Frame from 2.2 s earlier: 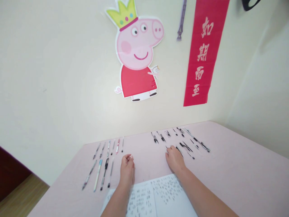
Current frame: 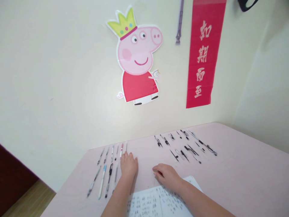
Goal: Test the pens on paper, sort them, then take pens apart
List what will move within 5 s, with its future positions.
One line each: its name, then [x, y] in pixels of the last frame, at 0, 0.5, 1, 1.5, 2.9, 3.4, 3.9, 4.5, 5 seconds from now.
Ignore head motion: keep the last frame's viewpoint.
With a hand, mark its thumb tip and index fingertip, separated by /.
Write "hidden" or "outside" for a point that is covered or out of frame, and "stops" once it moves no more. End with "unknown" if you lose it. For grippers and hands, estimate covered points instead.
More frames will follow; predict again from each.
clear pen with black end plug: [126, 148] [125, 149] [131, 150] [143, 158] [144, 174] stops
clear pen cap: [127, 143] [124, 145] [131, 146] [148, 152] [154, 170] [154, 170] [155, 169] stops
left hand: [136, 158]/[134, 156] [133, 157]/[134, 159] [132, 158]/[134, 160] [136, 165]/[140, 163] [152, 171]/[154, 173] [152, 172]/[152, 175] [153, 171]/[154, 173] [153, 170]/[156, 171] [154, 170]/[156, 172]

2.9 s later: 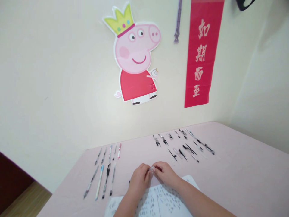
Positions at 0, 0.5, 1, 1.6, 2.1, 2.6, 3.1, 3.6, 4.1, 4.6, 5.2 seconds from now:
clear pen with black end plug: [141, 174] [141, 175] [142, 174] [142, 175] [142, 174] [142, 175] [141, 175] [139, 174] [140, 166] [138, 172] [145, 163]
left hand: [150, 170]/[152, 173] [150, 172]/[150, 174] [151, 170]/[152, 173] [151, 170]/[154, 171] [152, 170]/[154, 171] [151, 170]/[153, 173] [151, 169]/[154, 170] [147, 170]/[148, 169] [143, 162]/[145, 163] [138, 158]/[141, 161] [137, 160]/[139, 159]
right hand: [154, 170]/[151, 172] [154, 170]/[151, 173] [155, 170]/[153, 170] [154, 169]/[155, 169] [154, 168]/[155, 169] [153, 169]/[154, 169] [153, 169]/[154, 168] [155, 166]/[155, 166] [157, 166]/[155, 165] [157, 169]/[155, 168] [156, 162]/[156, 170]

